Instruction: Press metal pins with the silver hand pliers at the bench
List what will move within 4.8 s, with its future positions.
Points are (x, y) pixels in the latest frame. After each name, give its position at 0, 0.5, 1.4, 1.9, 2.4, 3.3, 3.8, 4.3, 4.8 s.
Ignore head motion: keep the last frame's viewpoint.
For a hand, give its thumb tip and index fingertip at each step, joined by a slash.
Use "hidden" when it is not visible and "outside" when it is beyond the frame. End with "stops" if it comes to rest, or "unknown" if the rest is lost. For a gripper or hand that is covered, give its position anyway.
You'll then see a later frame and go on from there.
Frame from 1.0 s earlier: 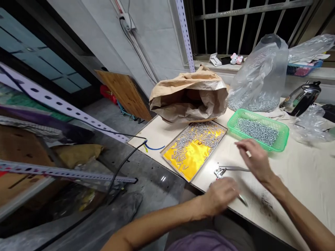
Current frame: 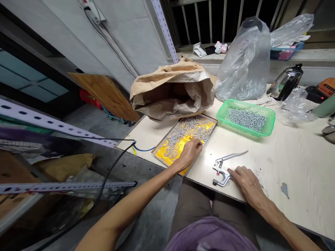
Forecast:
silver hand pliers: (225, 171) (229, 172) (229, 173) (229, 174) (230, 175) (240, 177) (230, 168) (226, 168) (228, 166)
small metal pin: hidden (220, 175) (220, 180) (220, 183) (219, 183) hidden hidden hidden hidden
left hand: (200, 148)/(202, 149) (223, 177)/(217, 179) (225, 181)/(219, 183) (224, 184)/(218, 186) (219, 182)/(216, 187) (236, 180)/(236, 176) (241, 184)/(246, 171) (251, 204)/(250, 183) (247, 202)/(250, 186)
right hand: (233, 175)/(227, 171) (239, 177)/(231, 173) (239, 179)/(232, 176) (236, 183)/(232, 155) (238, 180)/(237, 167) (243, 177)/(243, 180) (248, 166)/(244, 159) (224, 172)/(222, 172) (213, 169)/(216, 173)

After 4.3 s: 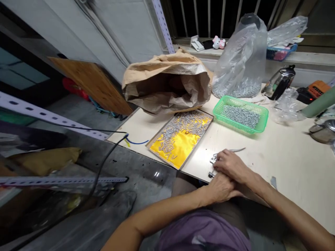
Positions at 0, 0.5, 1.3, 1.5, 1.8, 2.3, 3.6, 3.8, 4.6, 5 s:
small metal pin: hidden hidden hidden hidden hidden hidden hidden (200, 162) (213, 170) (212, 173)
left hand: (243, 196)/(244, 177) (240, 195)/(243, 180) (168, 163)/(169, 167) (171, 162)/(169, 169) (176, 162)/(169, 170) (177, 163)/(171, 170) (177, 150)/(178, 151) (201, 162)/(199, 160) (215, 173)/(211, 174) (214, 175)/(210, 176)
right hand: (219, 167)/(218, 167) (209, 164)/(211, 168) (228, 118)/(231, 117) (195, 141)/(199, 138) (189, 154)/(187, 146) (170, 153)/(166, 149) (232, 174)/(227, 171) (234, 175)/(228, 171) (239, 175)/(232, 175) (232, 179)/(232, 152)

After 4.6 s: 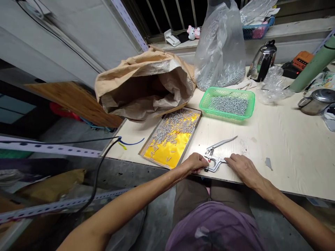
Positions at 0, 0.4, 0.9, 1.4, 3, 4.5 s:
silver hand pliers: (218, 156) (218, 158) (217, 159) (226, 158) (214, 146) (216, 149)
left hand: (210, 165)/(206, 167) (209, 167)/(206, 169) (209, 164)/(205, 168) (224, 165)/(227, 150) (231, 169)/(235, 157) (206, 153)/(205, 154)
right hand: (234, 162)/(227, 163) (228, 168)/(224, 142) (227, 165)/(227, 153) (229, 165)/(227, 151) (201, 153)/(201, 155) (225, 155)/(222, 157)

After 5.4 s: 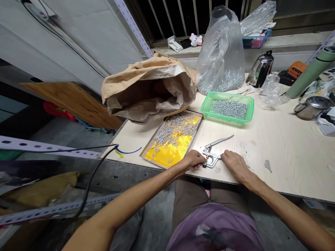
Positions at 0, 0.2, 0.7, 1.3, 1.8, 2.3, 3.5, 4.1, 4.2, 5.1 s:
silver hand pliers: (215, 153) (215, 154) (214, 156) (219, 157) (223, 156) (213, 157) (212, 157) (215, 159) stops
small metal pin: hidden hidden hidden hidden hidden hidden hidden (205, 162) (208, 164) (208, 170)
left hand: (207, 160)/(203, 163) (207, 162)/(204, 165) (209, 164)/(204, 167) (222, 162)/(224, 148) (222, 158)/(221, 157) (231, 175)/(233, 165) (176, 145)/(177, 146) (206, 160)/(204, 162) (208, 162)/(206, 164) (209, 169)/(207, 173)
right hand: (226, 159)/(223, 160) (222, 160)/(221, 156) (223, 163)/(220, 143) (225, 163)/(223, 151) (226, 157)/(228, 159) (228, 143)/(229, 144) (214, 152)/(213, 153) (222, 163)/(222, 166) (224, 163)/(223, 165) (226, 166)/(223, 167)

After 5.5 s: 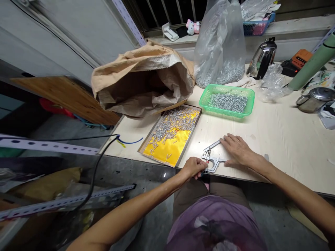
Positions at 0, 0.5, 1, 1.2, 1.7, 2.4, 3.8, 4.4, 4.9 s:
silver hand pliers: (216, 156) (215, 156) (221, 156) (225, 154) (225, 152) (210, 153) (211, 154) (206, 155) (206, 155)
left hand: (207, 165)/(206, 169) (207, 165)/(206, 168) (220, 163)/(222, 149) (222, 162)/(227, 146) (224, 155)/(222, 154) (232, 169)/(231, 160) (236, 171)/(232, 158) (191, 151)/(196, 149) (175, 141)/(176, 145)
right hand: (225, 164)/(219, 140) (225, 162)/(222, 145) (226, 162)/(223, 151) (231, 166)/(226, 146) (230, 153)/(230, 157) (208, 151)/(205, 150) (216, 97)/(220, 97) (211, 139)/(208, 134) (215, 162)/(210, 155)

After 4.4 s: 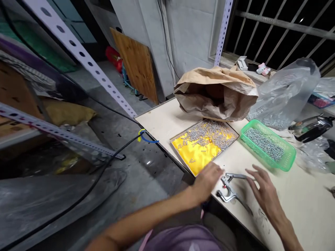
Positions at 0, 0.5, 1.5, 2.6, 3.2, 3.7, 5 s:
silver hand pliers: (233, 188) (233, 189) (235, 188) (235, 190) (235, 190) (239, 192) (233, 186)
left hand: (221, 174)/(224, 174) (202, 151)/(201, 155) (223, 190)/(218, 193) (220, 194)/(218, 195) (225, 194)/(218, 195) (232, 198)/(237, 188) (247, 222)/(250, 208)
right hand: (249, 177)/(244, 169) (236, 200)/(233, 189) (236, 200)/(233, 190) (237, 202)/(231, 192) (236, 200)/(242, 177) (239, 200)/(242, 185) (251, 176)/(250, 177)

